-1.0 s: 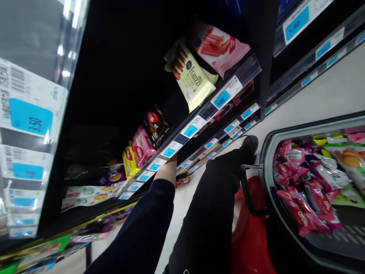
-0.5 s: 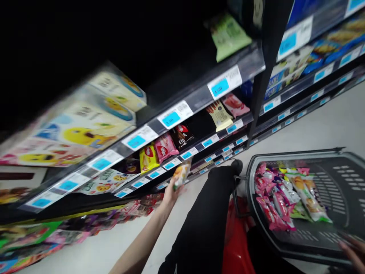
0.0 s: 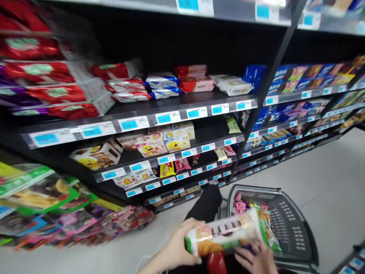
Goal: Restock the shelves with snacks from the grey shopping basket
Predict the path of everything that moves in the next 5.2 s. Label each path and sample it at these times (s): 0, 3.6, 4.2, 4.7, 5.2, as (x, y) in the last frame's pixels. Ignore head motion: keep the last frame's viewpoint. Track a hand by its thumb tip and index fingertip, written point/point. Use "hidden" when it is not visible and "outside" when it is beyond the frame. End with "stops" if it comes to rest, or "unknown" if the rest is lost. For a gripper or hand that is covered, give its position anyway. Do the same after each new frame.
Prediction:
green and white biscuit pack: (225, 234) (224, 231) (236, 245) (235, 251) (241, 256)
left hand: (197, 263)/(204, 226) (215, 219)/(209, 226) (212, 202)/(211, 206) (208, 203)/(206, 210) (210, 207)/(205, 211)

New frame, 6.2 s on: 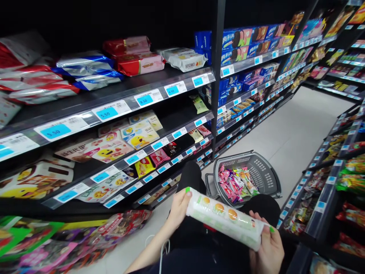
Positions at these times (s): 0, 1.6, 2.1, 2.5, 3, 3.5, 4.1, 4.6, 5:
green and white biscuit pack: (226, 219) (246, 179) (245, 179) (247, 182) stops
white biscuit pack with green ends: hidden hidden hidden (161, 208) (213, 195) (231, 187) (235, 187) (233, 191) (229, 199)
right hand: (265, 224)/(262, 221) (245, 188)/(251, 184) (247, 180)/(248, 179) (235, 184)/(234, 183) (234, 187)/(232, 178) (239, 184)/(236, 184) stops

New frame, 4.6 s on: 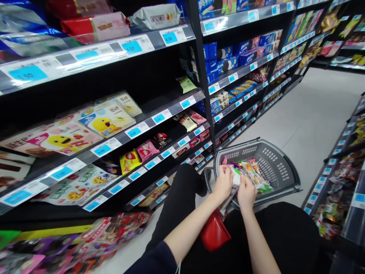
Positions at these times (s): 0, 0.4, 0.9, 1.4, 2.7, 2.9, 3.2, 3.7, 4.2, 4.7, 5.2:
white biscuit pack with green ends: (233, 185) (228, 196) (224, 196) (214, 196) (221, 179) (209, 172) (204, 171) (205, 171) (207, 176) (210, 174) (223, 173)
left hand: (232, 175)/(233, 173) (230, 185)/(231, 180) (228, 180)/(228, 179) (224, 177)/(226, 178) (219, 169)/(215, 165) (204, 160)/(202, 160) (196, 161)/(195, 161) (193, 161)/(195, 161) (190, 161)/(196, 165) (193, 160)/(200, 159) (195, 165)/(196, 165)
right hand: (243, 176)/(239, 175) (243, 177)/(238, 178) (242, 176)/(238, 180) (236, 177)/(233, 183) (231, 181)/(231, 176) (224, 185)/(224, 178) (219, 186)/(219, 187) (221, 182)/(226, 178) (218, 194)/(210, 191) (227, 181)/(221, 176) (238, 180)/(237, 171)

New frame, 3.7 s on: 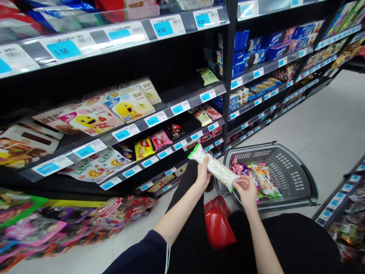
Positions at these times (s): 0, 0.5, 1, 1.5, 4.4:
white biscuit pack with green ends: (216, 167) (217, 173) (221, 171) (235, 173) (278, 180)
right hand: (234, 182)/(240, 179) (232, 194)/(223, 190) (243, 182)/(235, 176) (255, 183)/(252, 173) (271, 178)/(270, 180)

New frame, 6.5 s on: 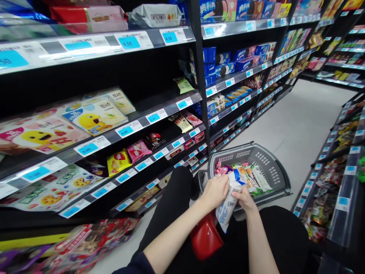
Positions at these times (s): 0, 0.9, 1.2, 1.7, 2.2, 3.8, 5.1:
blue and white biscuit pack: (230, 198) (218, 184) (216, 190) (215, 197) (216, 200) (220, 221) (208, 178)
left hand: (227, 183)/(227, 185) (218, 178)/(218, 182) (217, 178)/(219, 177) (218, 187)/(222, 180) (225, 195)/(224, 184) (223, 213)/(229, 209) (204, 170)/(207, 169)
right hand: (230, 193)/(230, 176) (226, 181)/(223, 180) (228, 178)/(226, 182) (228, 178)/(227, 181) (227, 182)/(227, 184) unknown

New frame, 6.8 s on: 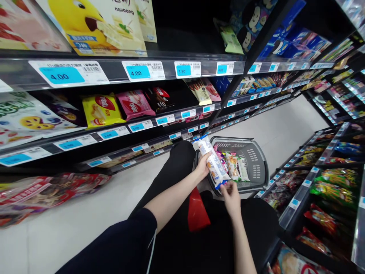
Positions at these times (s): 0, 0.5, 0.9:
blue and white biscuit pack: (213, 162) (219, 165) (225, 165)
left hand: (212, 154)/(211, 151) (211, 152)/(215, 151) (208, 147)/(214, 147)
right hand: (223, 184)/(224, 185) (231, 184)/(228, 185) (243, 187)/(239, 187)

